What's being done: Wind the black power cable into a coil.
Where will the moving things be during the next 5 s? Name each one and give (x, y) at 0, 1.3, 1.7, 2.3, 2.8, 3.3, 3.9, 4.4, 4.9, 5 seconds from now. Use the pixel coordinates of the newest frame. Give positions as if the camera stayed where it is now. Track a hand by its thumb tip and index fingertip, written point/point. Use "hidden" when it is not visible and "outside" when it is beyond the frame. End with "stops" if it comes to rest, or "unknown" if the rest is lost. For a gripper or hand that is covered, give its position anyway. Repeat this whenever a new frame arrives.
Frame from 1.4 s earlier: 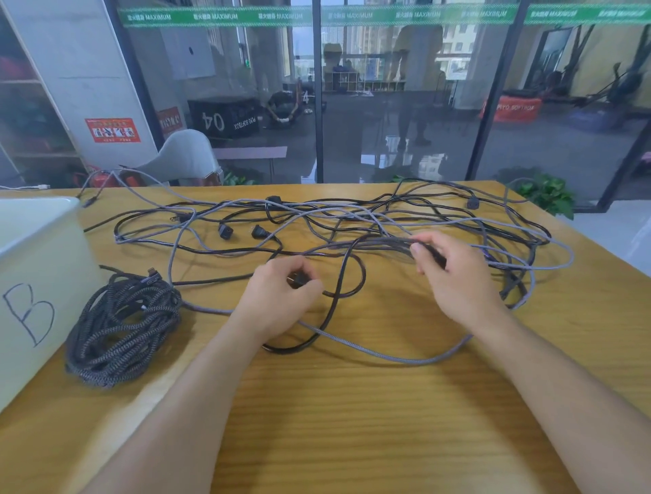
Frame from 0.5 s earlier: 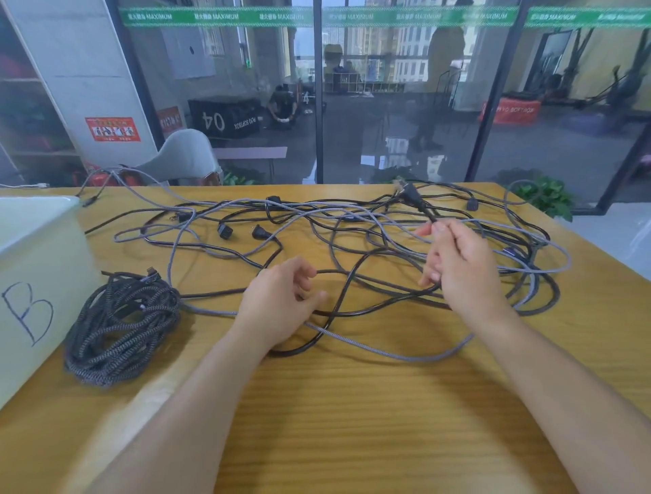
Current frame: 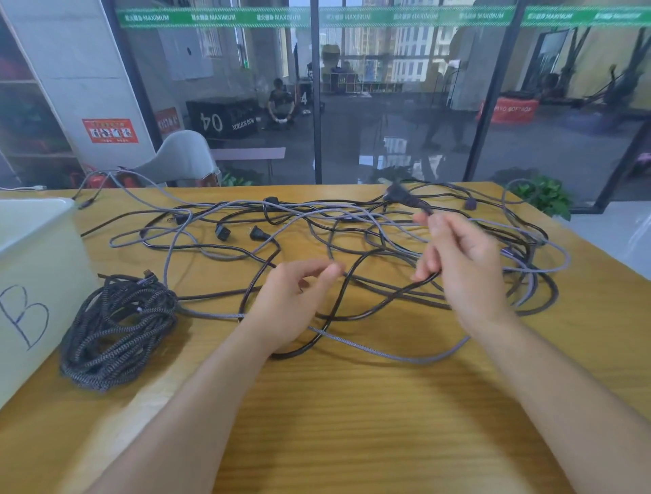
black power cable: (419, 282) (322, 287) (324, 284) (327, 302) (356, 240) (337, 267) (318, 284) (337, 272) (318, 267) (336, 274)
left hand: (334, 265)/(344, 264) (278, 202)/(268, 243) (271, 200)/(259, 241) (304, 222)/(304, 279) (325, 237)/(367, 279) (321, 235)/(358, 259) (315, 221)/(325, 265) (310, 221)/(284, 265) (282, 210)/(259, 251) (305, 224)/(280, 264)
right hand: (437, 220)/(415, 224) (355, 288)/(361, 296) (394, 263)/(406, 286) (372, 300)/(386, 314) (394, 243)/(376, 266) (349, 284)/(348, 276) (328, 321)/(335, 335) (381, 274)/(384, 272) (403, 308)/(410, 321) (385, 306)/(416, 313)

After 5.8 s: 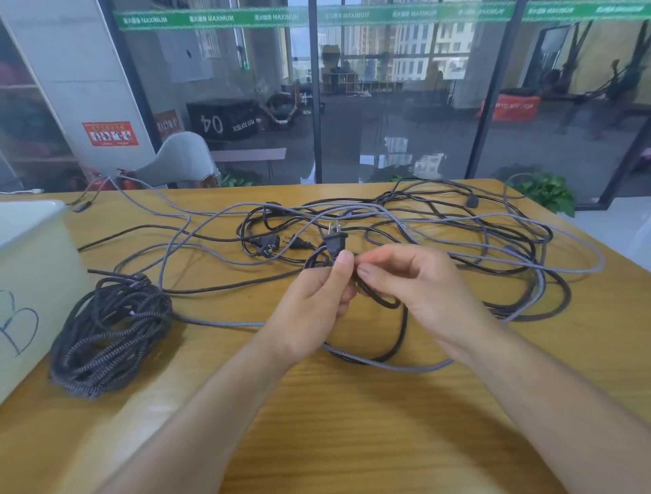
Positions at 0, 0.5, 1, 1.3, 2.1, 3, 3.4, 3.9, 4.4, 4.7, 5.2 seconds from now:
black power cable: (361, 283) (299, 278) (342, 265) (316, 256) (358, 268) (307, 265) (280, 262) (315, 250) (313, 260) (325, 253) (321, 99)
left hand: (351, 250)/(333, 296) (285, 225)/(298, 263) (317, 233)/(293, 268) (280, 210)/(248, 247) (360, 276)/(328, 312) (295, 213)/(300, 275) (273, 202)/(284, 253) (275, 201)/(259, 257) (294, 222)/(299, 273) (289, 201)/(299, 251) outside/(282, 63)
right hand: (362, 270)/(353, 264) (333, 315)/(322, 334) (359, 292)/(369, 296) (381, 279)/(417, 278) (380, 240)/(419, 274) (340, 303)/(336, 314) (328, 325)/(315, 328) (349, 291)/(338, 287) (371, 255)/(365, 251) (375, 225)/(366, 217) (343, 22)/(335, 10)

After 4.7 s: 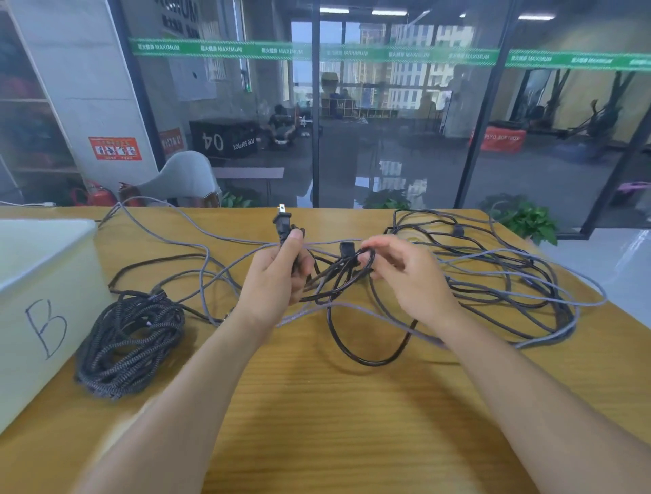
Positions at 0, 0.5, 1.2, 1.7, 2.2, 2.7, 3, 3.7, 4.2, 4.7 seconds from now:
black power cable: (325, 277) (329, 155) (346, 87) (331, 88) (339, 63) (341, 64) (318, 43) (314, 88) (304, 212) (303, 255)
left hand: (298, 233)/(304, 276) (284, 77)/(301, 131) (323, 13)/(338, 62) outside/(326, 11) outside/(340, 57) outside/(349, 25) outside/(333, 20) (302, 27)/(328, 54) (310, 159)/(331, 199) (300, 231)/(311, 268)
right hand: (369, 255)/(362, 247) (348, 98)/(342, 87) (346, 24)/outside (345, 188)/(343, 198) outside (337, 184)/(332, 196) outside (435, 103)/(428, 57) (341, 241)/(329, 223) (350, 310)/(365, 332)

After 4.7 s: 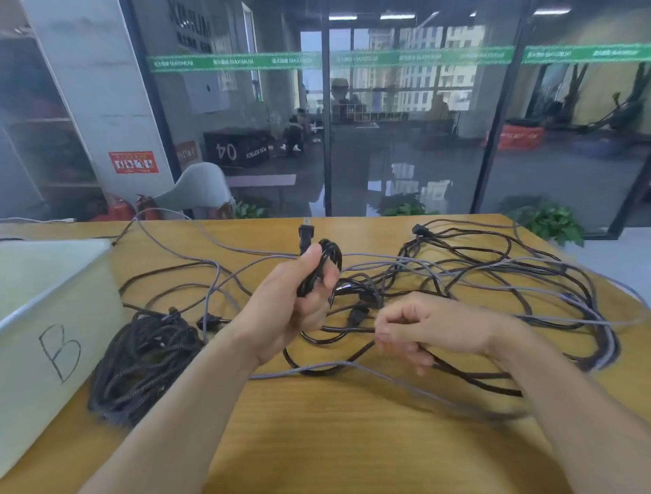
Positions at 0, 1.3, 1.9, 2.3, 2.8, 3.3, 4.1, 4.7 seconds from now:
black power cable: (320, 270) (358, 297) (319, 284) (296, 283) (320, 290) (345, 300) (343, 287) (292, 275)
left hand: (317, 245)/(330, 285) (355, 288)/(365, 330) (337, 272)/(345, 312) (292, 255)/(316, 278) (325, 262)/(334, 292) (336, 285)/(328, 321) (349, 294)/(336, 328) (292, 255)/(300, 280)
right hand: (373, 329)/(390, 354) (392, 286)/(370, 276) (361, 308)/(349, 282) (347, 331)/(349, 364) (320, 368)/(316, 401) (408, 304)/(412, 309) (380, 293)/(372, 287) (361, 319)/(346, 331)

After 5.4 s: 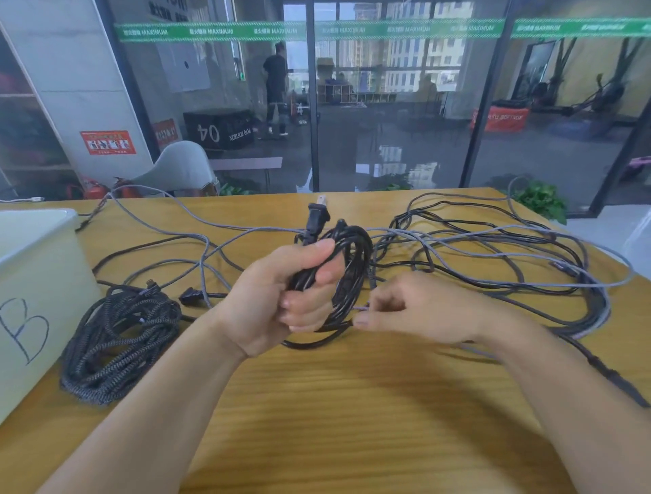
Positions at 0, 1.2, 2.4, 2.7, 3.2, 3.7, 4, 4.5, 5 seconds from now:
black power cable: (344, 273) (349, 279) (328, 260) (297, 252) (312, 249) (366, 312) (364, 296) (380, 292) (326, 254)
left hand: (331, 249)/(320, 282) (336, 259)/(324, 289) (329, 237)/(322, 294) (293, 238)/(308, 257) (314, 237)/(285, 266) (382, 330)/(341, 334) (381, 290)/(360, 306) (386, 279)/(380, 293) (301, 222)/(297, 260)
right hand: (351, 323)/(387, 331) (425, 208)/(417, 202) (342, 286)/(319, 266) (334, 297)/(319, 273) (367, 255)/(344, 243) (357, 266)/(336, 242) (373, 240)/(374, 267) (387, 227)/(379, 248) (330, 338)/(326, 304)

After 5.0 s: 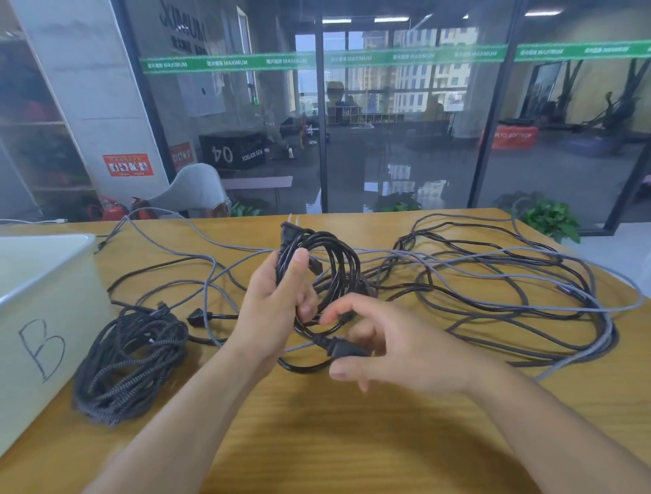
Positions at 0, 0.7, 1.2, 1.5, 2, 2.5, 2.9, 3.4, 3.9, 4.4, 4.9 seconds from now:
black power cable: (325, 280) (337, 296) (349, 302) (350, 306) (321, 289) (322, 293) (340, 298) (339, 305) (329, 297) (338, 302) (348, 308)
left hand: (302, 249)/(298, 285) (305, 246)/(301, 280) (320, 250)/(313, 284) (331, 259)/(320, 290) (300, 251)/(290, 283) (300, 249)/(288, 282) (321, 259)/(302, 290) (331, 267)/(319, 294) (314, 258)/(302, 291) (326, 266)/(315, 291) (343, 278)/(336, 308)
right hand: (327, 364)/(325, 328) (444, 226)/(424, 226) (383, 269)/(362, 271) (356, 333)/(338, 271) (445, 222)/(413, 240) (464, 221)/(463, 232) (391, 274)/(380, 260) (361, 327)/(349, 306) (383, 253)/(363, 258) (479, 224)/(460, 249) (432, 245)/(419, 257)

